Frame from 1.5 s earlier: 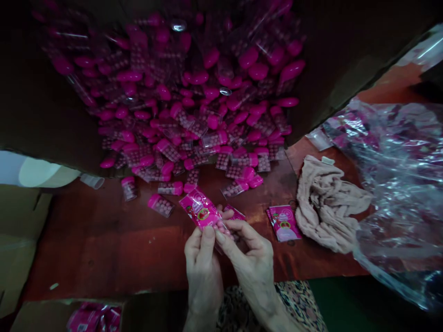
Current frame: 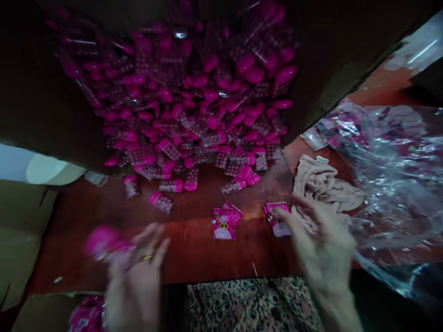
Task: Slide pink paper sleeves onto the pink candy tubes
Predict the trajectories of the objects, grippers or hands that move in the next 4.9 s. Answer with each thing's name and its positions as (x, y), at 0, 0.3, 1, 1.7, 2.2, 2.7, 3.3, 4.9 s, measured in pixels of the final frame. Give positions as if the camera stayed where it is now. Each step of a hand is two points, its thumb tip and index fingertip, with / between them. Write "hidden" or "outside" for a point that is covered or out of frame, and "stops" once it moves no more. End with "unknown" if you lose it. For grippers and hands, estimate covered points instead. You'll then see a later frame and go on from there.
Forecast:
pink-capped candy tube: (233, 186) (233, 186) (233, 186) (233, 186) (233, 186) (233, 186) (233, 186) (236, 200)
pink printed sleeve: (224, 224) (224, 224) (220, 226) (210, 231) (246, 207) (230, 209) (214, 213) (183, 207)
right hand: (279, 213)/(287, 201) (320, 211)/(326, 204) (222, 223)/(223, 224) (220, 235)/(223, 230) (252, 212)/(252, 215) (242, 209)/(240, 210) (224, 223)/(231, 236) (228, 209)/(236, 196)

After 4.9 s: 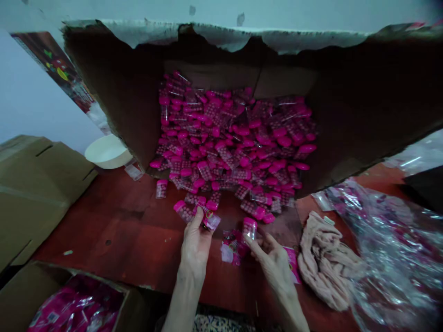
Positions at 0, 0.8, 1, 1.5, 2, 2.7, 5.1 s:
pink-capped candy tube: (249, 231) (235, 241) (236, 239) (242, 238) (242, 240) (244, 242) hidden
pink printed sleeve: (208, 219) (227, 222) (229, 220) (232, 215) (234, 219) (238, 228) hidden
left hand: (201, 208)/(201, 207) (219, 206)/(217, 211) (225, 212)/(223, 214) (241, 220)/(240, 215) (243, 233)/(243, 231) (247, 244)/(246, 243) (98, 286)/(96, 277)
right hand: (248, 234)/(252, 226) (237, 251)/(239, 230) (238, 249)/(241, 229) (242, 248)/(243, 227) (243, 252)/(245, 230) (244, 251)/(251, 232) (234, 257)/(230, 257)

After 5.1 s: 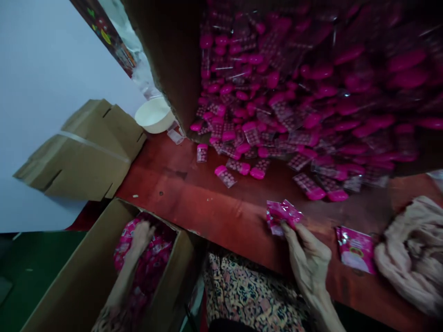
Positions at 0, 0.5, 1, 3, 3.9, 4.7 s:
pink printed sleeve: (277, 218) (276, 217) (275, 217) (279, 215) (291, 214) (269, 196)
right hand: (284, 227)/(277, 226) (279, 223)/(279, 219) (277, 222)/(282, 214) (285, 221)/(280, 217) (300, 223)/(284, 219) (317, 195)/(319, 170)

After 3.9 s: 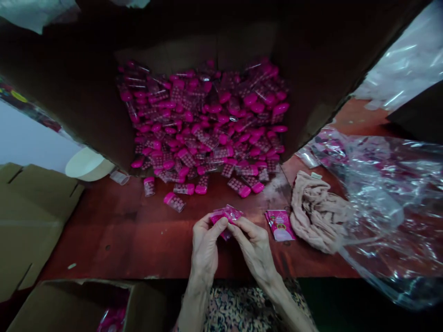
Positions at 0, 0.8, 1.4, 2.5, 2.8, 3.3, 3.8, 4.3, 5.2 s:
pink-capped candy tube: (239, 187) (239, 184) (257, 209) (262, 207) (247, 209) (247, 210) (249, 209) (239, 212) (236, 220)
pink printed sleeve: (221, 219) (205, 210) (215, 198) (234, 195) (223, 186) (229, 190) (230, 191) (221, 190) (218, 193)
left hand: (227, 217)/(224, 215) (198, 200)/(197, 200) (209, 188)/(211, 192) (247, 197)/(242, 198) (235, 194)/(237, 196) (238, 198)/(240, 196) (241, 200)/(245, 200) (229, 199)/(236, 196) (224, 206)/(234, 201)
right hand: (229, 224)/(221, 225) (243, 194)/(239, 175) (255, 202)/(266, 193) (253, 203)/(275, 201) (252, 214)/(258, 204) (247, 215)/(244, 208) (250, 215)/(247, 208) (235, 214)/(231, 218) (231, 224)/(227, 226)

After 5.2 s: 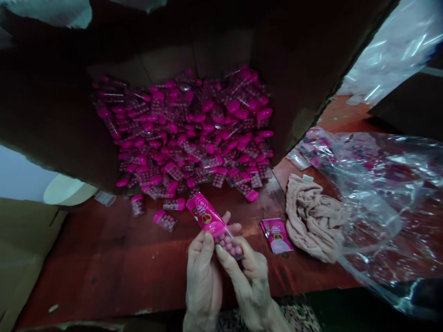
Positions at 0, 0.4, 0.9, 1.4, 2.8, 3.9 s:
pink-capped candy tube: (227, 241) (221, 243) (214, 247) (221, 248) (212, 244) (213, 256)
pink printed sleeve: (205, 214) (198, 217) (190, 222) (197, 223) (189, 219) (190, 231)
left hand: (211, 230)/(223, 221) (205, 224)/(217, 222) (199, 227)/(209, 223) (208, 235)/(217, 229) (192, 232)/(206, 224) (202, 243)/(214, 242)
right hand: (220, 250)/(218, 251) (216, 253)/(212, 254) (212, 254)/(208, 258) (216, 257)/(213, 249) (210, 253)/(209, 254) (207, 269)/(198, 268)

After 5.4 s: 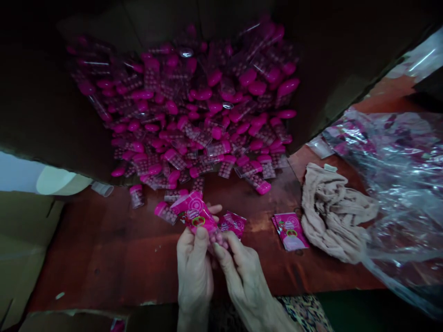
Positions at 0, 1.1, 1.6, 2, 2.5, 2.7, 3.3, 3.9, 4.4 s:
pink-capped candy tube: (216, 237) (211, 237) (205, 238) (207, 242) (201, 241) (202, 240) (204, 243) (204, 241) (204, 238)
pink printed sleeve: (195, 214) (193, 216) (189, 214) (191, 218) (184, 221) (185, 221) (190, 223) (185, 220) (184, 217)
left hand: (203, 224)/(211, 219) (201, 228)/(212, 222) (189, 222)/(208, 216) (193, 227)/(217, 230) (179, 230)/(195, 220) (184, 226)/(198, 220) (187, 230)/(205, 225) (190, 223)/(205, 225) (191, 226)/(202, 224)
right hand: (218, 245)/(212, 251) (216, 247)/(207, 244) (209, 237)/(202, 248) (210, 244)/(203, 248) (205, 237)/(205, 256) (206, 241)/(204, 256) (207, 248)/(204, 263) (204, 247)/(201, 255) (200, 241)/(199, 244)

